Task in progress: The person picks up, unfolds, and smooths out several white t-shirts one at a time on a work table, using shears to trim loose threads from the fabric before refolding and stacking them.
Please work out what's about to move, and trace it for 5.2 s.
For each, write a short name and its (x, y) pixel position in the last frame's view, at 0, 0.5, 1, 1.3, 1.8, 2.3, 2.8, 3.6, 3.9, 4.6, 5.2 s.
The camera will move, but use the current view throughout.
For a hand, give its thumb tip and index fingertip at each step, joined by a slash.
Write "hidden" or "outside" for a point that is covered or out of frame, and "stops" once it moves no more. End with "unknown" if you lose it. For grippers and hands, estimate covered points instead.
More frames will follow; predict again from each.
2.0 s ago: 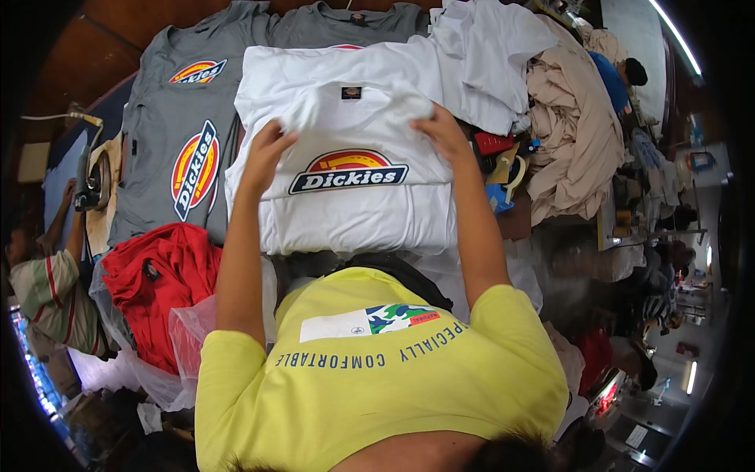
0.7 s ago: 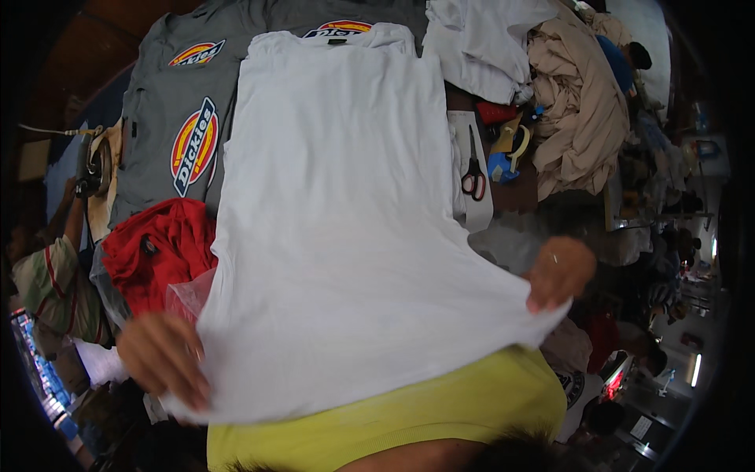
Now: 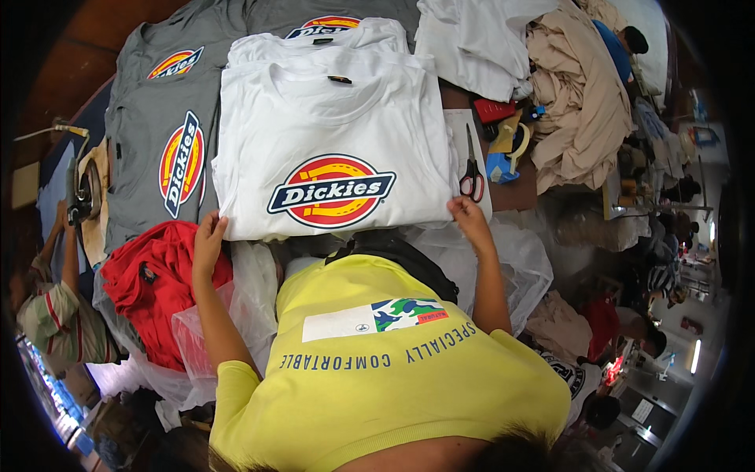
white Dickies logo t-shirt: (335, 159) (351, 187) (343, 178) (347, 177) (345, 175) (345, 173) (347, 174) (347, 176) (344, 174) (346, 174) (335, 175)
left hand: (222, 216)/(224, 211) (251, 260)/(242, 249) (276, 130)/(266, 113) (273, 120)/(257, 115) (286, 139)/(286, 130) (358, 193)/(363, 169) (346, 209)/(345, 181) (268, 124)/(259, 114) (266, 117)/(253, 119) (257, 109)/(240, 116) (421, 216)/(425, 179)
right hand: (449, 200)/(447, 202) (466, 228)/(468, 229) (394, 148)/(397, 125) (394, 108)/(401, 91) (395, 100)/(402, 93) (395, 99)/(402, 90) (365, 168)/(374, 140) (393, 101)/(396, 92) (392, 91)/(397, 86) (385, 84)/(395, 82) (384, 82)/(389, 80)

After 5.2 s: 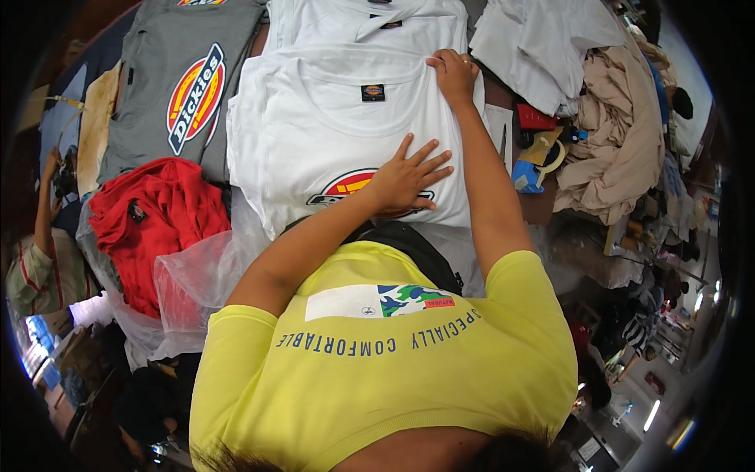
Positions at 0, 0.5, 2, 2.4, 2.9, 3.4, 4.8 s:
white Dickies logo t-shirt: (356, 142) (367, 139) (409, 149) (394, 143) (367, 140) (366, 146) (178, 100)
left hand: (437, 205)/(450, 168) (285, 67)/(281, 57) (451, 71)/(447, 64) (414, 100)/(421, 84) (275, 221)/(257, 212) (266, 221)/(253, 215) (212, 216)/(212, 204)
right hand: (430, 59)/(435, 58) (439, 131)/(444, 113) (459, 215)/(462, 216) (456, 222)/(462, 222) (465, 223)/(469, 225) (469, 222)/(475, 216) (306, 2)/outside

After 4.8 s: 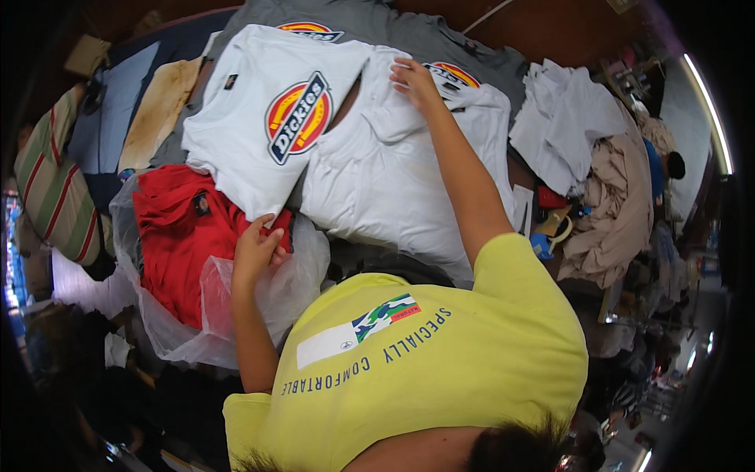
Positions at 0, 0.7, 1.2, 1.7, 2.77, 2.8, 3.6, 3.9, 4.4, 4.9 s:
white t-shirt, inside out: (395, 171) (438, 171) (469, 219) (437, 162) (432, 168) (432, 166) (419, 163) (424, 147) (429, 151) (431, 151)
left hand: (279, 233)/(277, 223) (358, 162)/(346, 156) (206, 116)/(195, 108) (383, 142)/(387, 118) (290, 187)/(296, 172) (291, 184)/(296, 171) (291, 185)/(289, 174) (296, 165)/(290, 160) (394, 228)/(405, 206) (408, 223)/(417, 202)
right hand: (395, 69)/(394, 63) (502, 205)/(511, 199) (602, 223)/(598, 222) (472, 192)/(487, 173) (486, 265)/(492, 256) (486, 264)/(490, 256) (503, 257)/(504, 250) (503, 237)/(507, 233) (444, 238)/(445, 218) (448, 244)/(445, 231)

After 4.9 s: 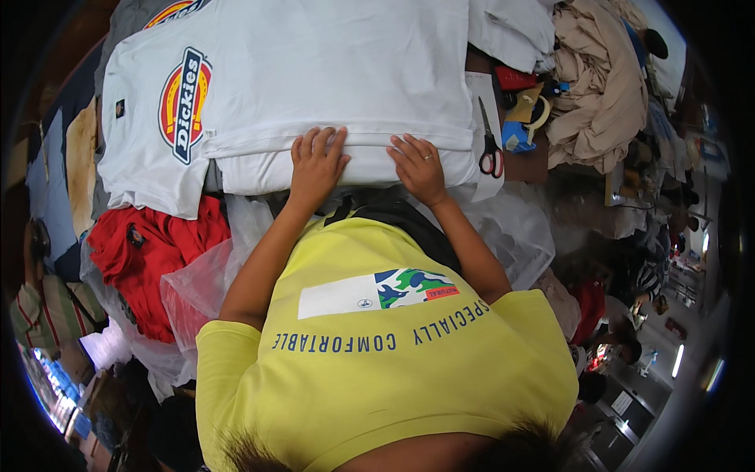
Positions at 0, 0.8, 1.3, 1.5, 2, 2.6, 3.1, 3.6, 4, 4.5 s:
white t-shirt, inside out: (342, 68) (346, 67) (330, 68) (326, 67) (327, 65) (327, 65) (330, 63) (337, 64) (342, 57) (340, 55)
left hand: (343, 157)/(343, 130) (274, 165)/(251, 142) (238, 157)/(203, 151) (209, 162)/(188, 157) (229, 161)/(218, 152) (230, 163)/(226, 151) (242, 168)/(247, 150) (240, 142)/(237, 135) (241, 154)/(239, 148) (239, 144)/(229, 142)

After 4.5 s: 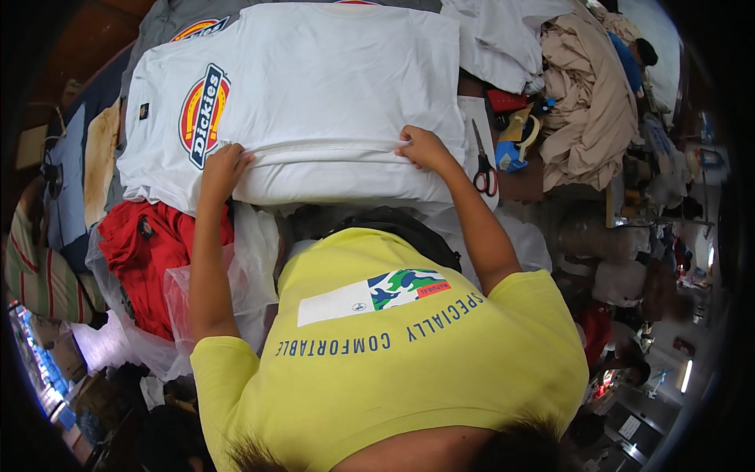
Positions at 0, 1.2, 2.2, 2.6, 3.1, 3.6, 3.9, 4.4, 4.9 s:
white t-shirt, inside out: (344, 80) (356, 91) (345, 84) (345, 84) (346, 82) (348, 87) (344, 83) (347, 66) (346, 67)
small piece of yellow tape: hidden (518, 160) (333, 124) (305, 129) (318, 154) (314, 155) (320, 136) (334, 101) (333, 102)
left hand: (250, 156)/(241, 153) (270, 142)/(266, 142) (282, 138)/(271, 141) (285, 139)/(273, 142) (282, 141)/(272, 141) (235, 162)/(229, 153) (285, 179)/(274, 174) (378, 154)/(382, 158) (385, 164)/(383, 155)
right hand: (396, 153)/(403, 144) (521, 160)/(519, 159) (342, 164)/(336, 134) (311, 153)/(310, 130) (350, 161)/(358, 135) (413, 161)/(424, 147) (453, 59)/(462, 56) (394, 79)/(392, 67) (484, 183)/(495, 166)

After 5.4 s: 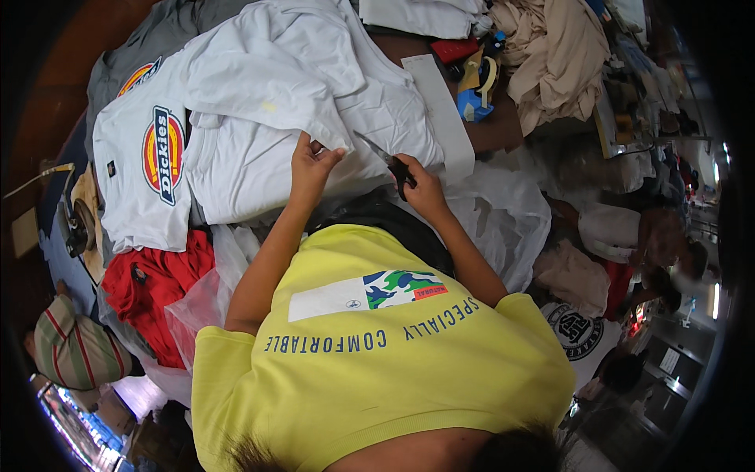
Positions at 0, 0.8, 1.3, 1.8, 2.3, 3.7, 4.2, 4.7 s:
black and red shears: (394, 165) (375, 162) (375, 161) (383, 164) (368, 152) (365, 151) (357, 146) (351, 142)
left hand: (340, 150)/(331, 129) (339, 154)/(336, 142) (342, 155)/(338, 142) (340, 148)/(332, 131) (339, 147)/(326, 121) (329, 139)/(313, 117) (324, 138)/(307, 115) (316, 137)/(301, 114)
right hand: (401, 178)/(399, 156) (372, 193)/(379, 156) (375, 192)/(381, 157) (380, 188)/(386, 158) (370, 187)/(377, 148) (364, 182)/(373, 148) (357, 177)/(365, 140) (351, 175)/(359, 136)

